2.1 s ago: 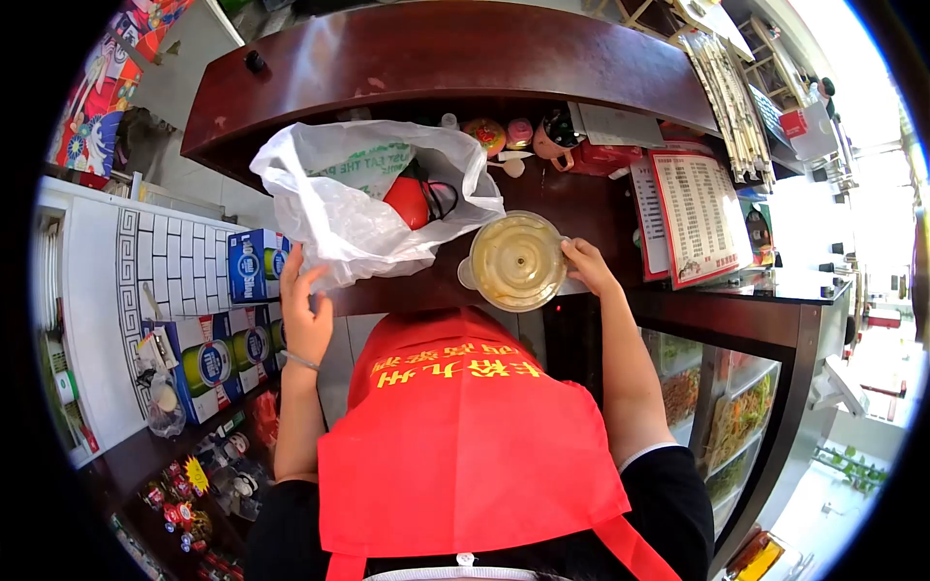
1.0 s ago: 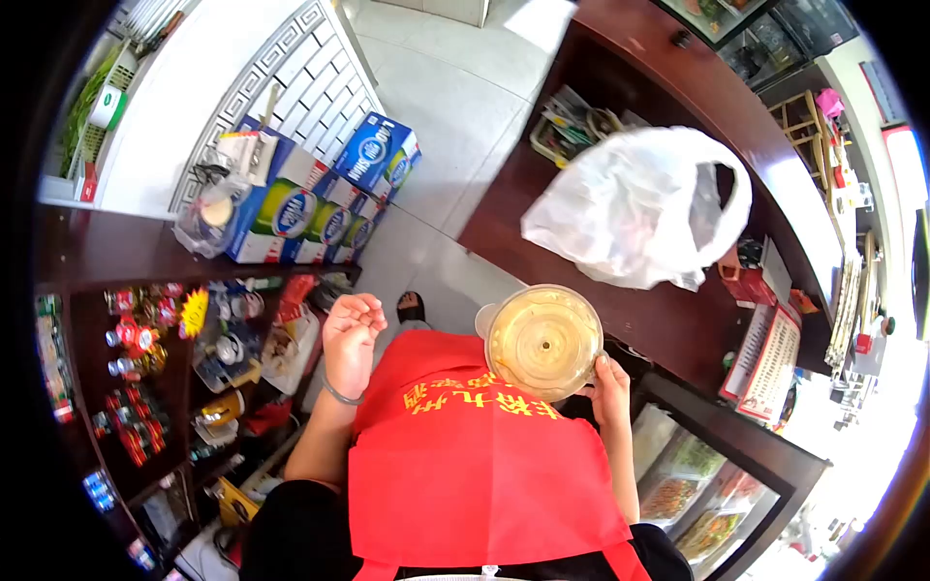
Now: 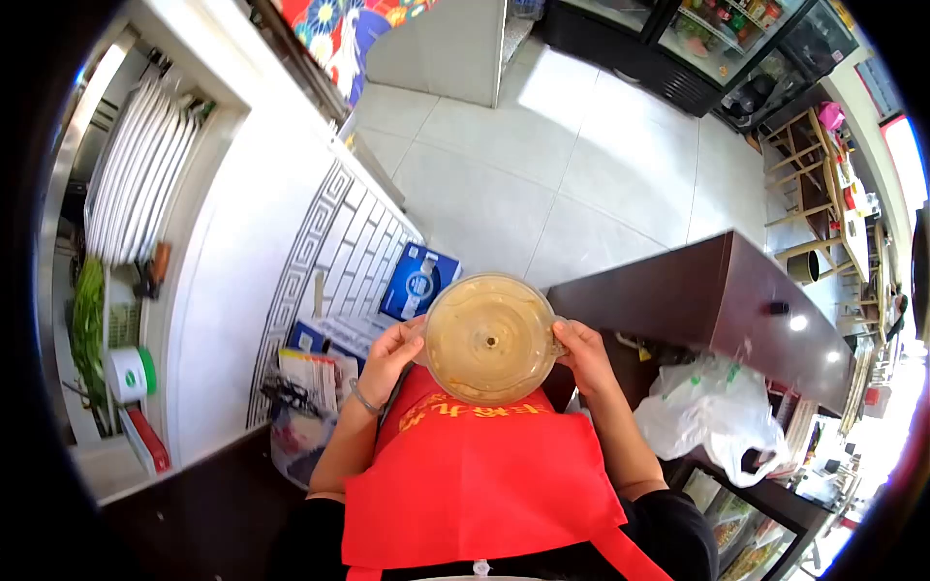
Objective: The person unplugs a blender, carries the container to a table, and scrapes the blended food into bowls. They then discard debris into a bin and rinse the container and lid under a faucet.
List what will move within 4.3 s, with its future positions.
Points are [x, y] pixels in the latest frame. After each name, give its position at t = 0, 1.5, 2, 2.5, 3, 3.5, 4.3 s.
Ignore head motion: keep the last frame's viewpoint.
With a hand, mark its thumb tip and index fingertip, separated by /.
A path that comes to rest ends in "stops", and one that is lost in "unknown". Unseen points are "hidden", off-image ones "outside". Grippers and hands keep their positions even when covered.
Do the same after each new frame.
clear blender container: [490, 340] [383, 25] [285, 38] [224, 63] [177, 98] [174, 105] [173, 106]
clear round blender lid: [490, 340] [377, 12] [279, 32] [218, 58] [171, 92] [170, 103] [169, 103]
left hand: [416, 333]/[414, 340] [344, 16]/[348, 19] [253, 41]/[257, 41] [202, 65]/[204, 66] [157, 103]/[157, 108] [151, 117]/[152, 118] [150, 116]/[150, 117]
right hand: [558, 321]/[548, 331] outside [286, 4]/[289, 8] [217, 39]/[222, 39] [173, 73]/[176, 73] [172, 83]/[173, 84] [171, 83]/[174, 82]

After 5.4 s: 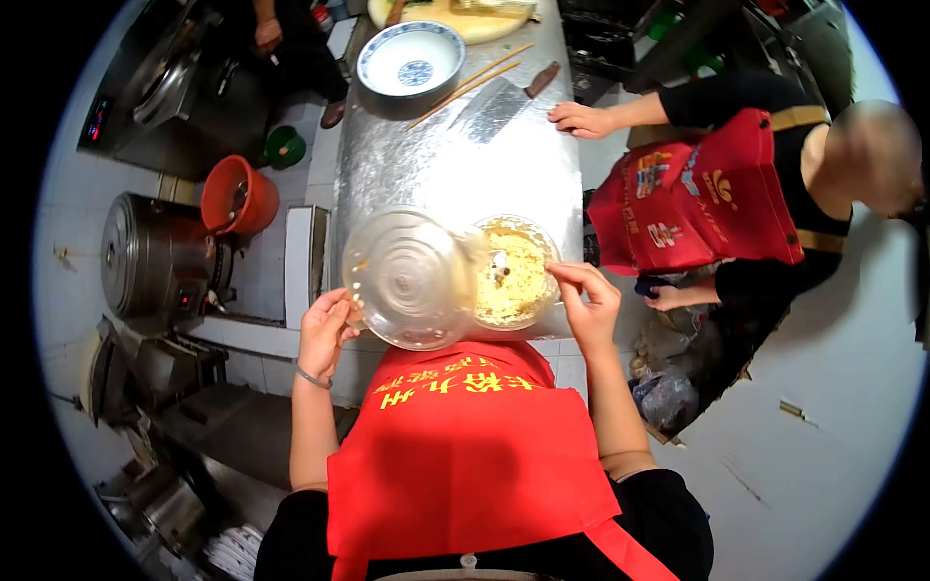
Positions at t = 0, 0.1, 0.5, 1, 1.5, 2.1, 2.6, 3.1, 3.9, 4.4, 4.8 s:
clear round blender lid: [408, 279] [363, 286] [391, 290] [417, 281] stops
small clear plastic bowl: hidden hidden hidden [427, 166] [427, 166] [427, 166] [432, 166] [389, 162] [253, 181] [342, 190] [379, 174]
metal spoon: hidden hidden hidden hidden hidden [437, 170] [438, 170] [396, 167] [265, 176] [362, 188] [399, 173]
left hand: [346, 299]/[351, 289] [330, 319]/[334, 310] [350, 326]/[352, 317] [244, 297]/[248, 288] [221, 297]/[223, 293] [267, 312]/[269, 311] [269, 312]/[270, 310] [265, 316]/[267, 315] [227, 281]/[229, 279] [218, 246]/[221, 242] [249, 206]/[252, 198]
right hand: [564, 274]/[559, 260] [556, 262]/[554, 256] [516, 217]/[527, 237] [257, 266]/[258, 276] [333, 202]/[333, 202] [427, 174]/[430, 182] [435, 183]/[433, 184] [393, 184]/[393, 185] [281, 206]/[280, 213] [362, 225]/[360, 228] [372, 229]/[376, 231]

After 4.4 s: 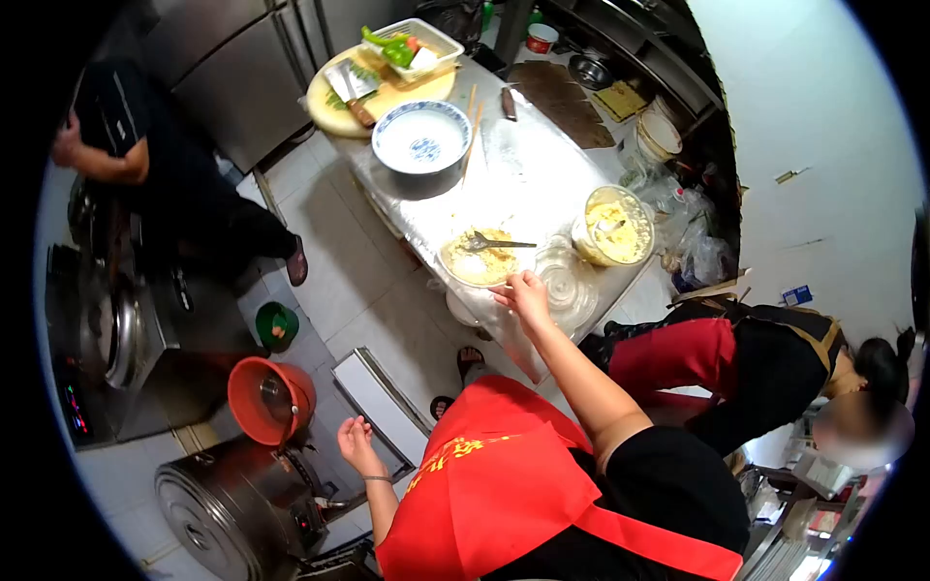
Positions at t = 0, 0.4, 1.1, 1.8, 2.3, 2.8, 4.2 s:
clear blender container: [613, 228] [613, 228] [615, 229] [574, 188] stops
small clear plastic bowl: [481, 256] [494, 227] [493, 216] [480, 223] [478, 222] [487, 227] [497, 237]
metal spoon: [496, 243] [508, 215] [509, 210] [496, 217] [494, 208] [509, 209] [527, 246]
blender blade with white shaft: [612, 227] [612, 227] [605, 237] [564, 192] [566, 184] stops
left hand: [354, 420]/[351, 416] [381, 345]/[375, 338] [456, 248]/[457, 238] [437, 232]/[433, 218] [441, 226]/[442, 233] [450, 230]/[450, 238] [455, 237]/[455, 242]
right hand: [510, 273]/[508, 277] [525, 266]/[524, 268] [642, 259]/[636, 265] [595, 216]/[603, 224] [505, 219]/[515, 216] [523, 248]/[517, 226] [541, 282]/[542, 266]

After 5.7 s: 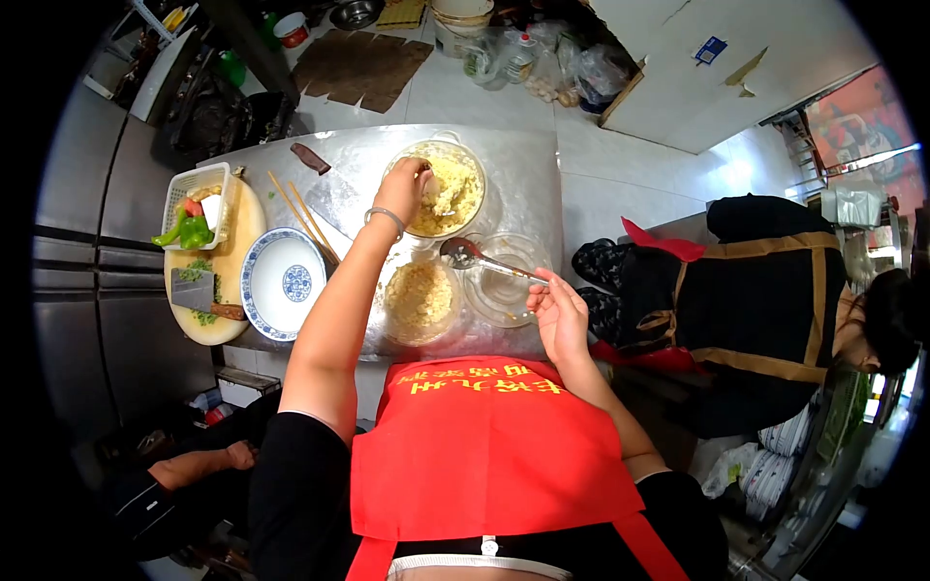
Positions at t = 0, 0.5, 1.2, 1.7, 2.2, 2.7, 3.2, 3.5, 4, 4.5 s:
metal spoon: [490, 261] [501, 259] [473, 287] [471, 288] [473, 286] [469, 293] [467, 284] [471, 283] [457, 278] [453, 279]
blender blade with white shaft: [433, 186] [419, 227] [416, 307] [417, 300] [423, 301] [425, 310] [430, 316] [426, 315] [414, 296] [405, 291]
left hand: [427, 170]/[424, 164] [406, 219]/[406, 203] [406, 290]/[399, 276] [417, 278]/[409, 270] [418, 285]/[412, 275] [418, 294]/[412, 286] [422, 297]/[416, 284] [422, 289]/[417, 274] [393, 271]/[396, 258] [382, 267]/[386, 258]
right hand: [557, 277]/[540, 268] [565, 279]/[548, 270] [537, 289]/[522, 283] [522, 289]/[509, 285] [519, 285]/[507, 281] [515, 284]/[505, 279] [512, 280]/[501, 274] [514, 278]/[503, 272] [505, 284]/[494, 278] [499, 272]/[487, 269]

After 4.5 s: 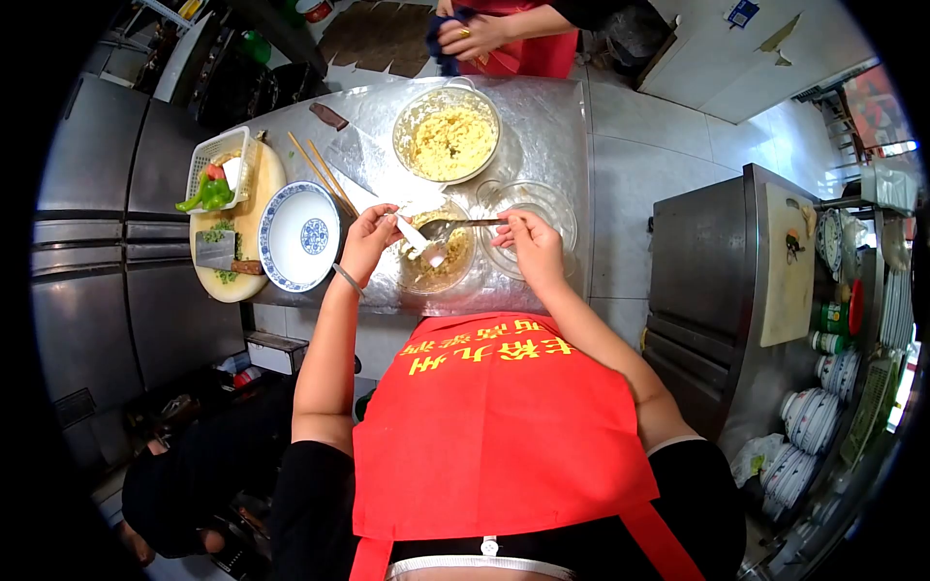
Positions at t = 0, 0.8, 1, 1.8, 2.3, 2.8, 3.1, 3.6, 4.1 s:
metal spoon: [464, 224] [486, 205] [486, 233] [466, 222] [459, 220] [448, 220] [510, 185] [591, 209] [573, 215]
blender blade with white shaft: [416, 238] [399, 239] [407, 242] [415, 257] [407, 270] [411, 262] [446, 249] [542, 234] [532, 231]
left hand: [391, 212]/[396, 204] [364, 239]/[369, 234] [379, 239]/[378, 238] [409, 246]/[400, 240] [393, 249]/[386, 249] [368, 255]/[367, 265] [416, 264]/[420, 264] [522, 248]/[521, 246] [513, 237]/[514, 231]
right hand: [512, 216]/[500, 214] [557, 219]/[541, 215] [556, 232]/[539, 230] [528, 210]/[508, 213] [516, 206]/[500, 208] [518, 208]/[500, 208] [588, 201]/[565, 196] [644, 248]/[632, 239] [628, 251]/[615, 241]

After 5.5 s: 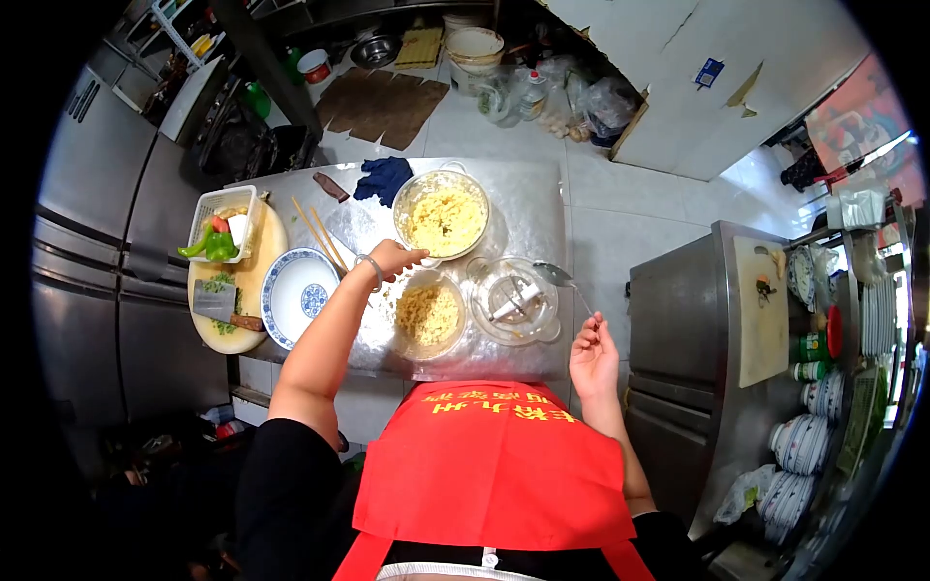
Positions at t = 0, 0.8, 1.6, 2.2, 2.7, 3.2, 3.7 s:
clear blender container: [440, 215] [417, 204] [378, 258] [366, 317] [357, 314] [368, 310] [385, 305]
metal spoon: [573, 288] [563, 297] [461, 262] [368, 289] [375, 346] [390, 336] [430, 303]
left hand: [426, 247]/[411, 261] [389, 221]/[401, 216] [353, 310]/[358, 281] [366, 368]/[322, 341] [368, 361]/[315, 336] [385, 356]/[332, 331] [394, 355]/[355, 324]
right hand: [608, 319]/[597, 313] [616, 317]/[596, 310] [506, 283]/[500, 264] [401, 302]/[390, 307] [406, 342]/[404, 338] [419, 335]/[415, 329] [441, 298]/[436, 302]

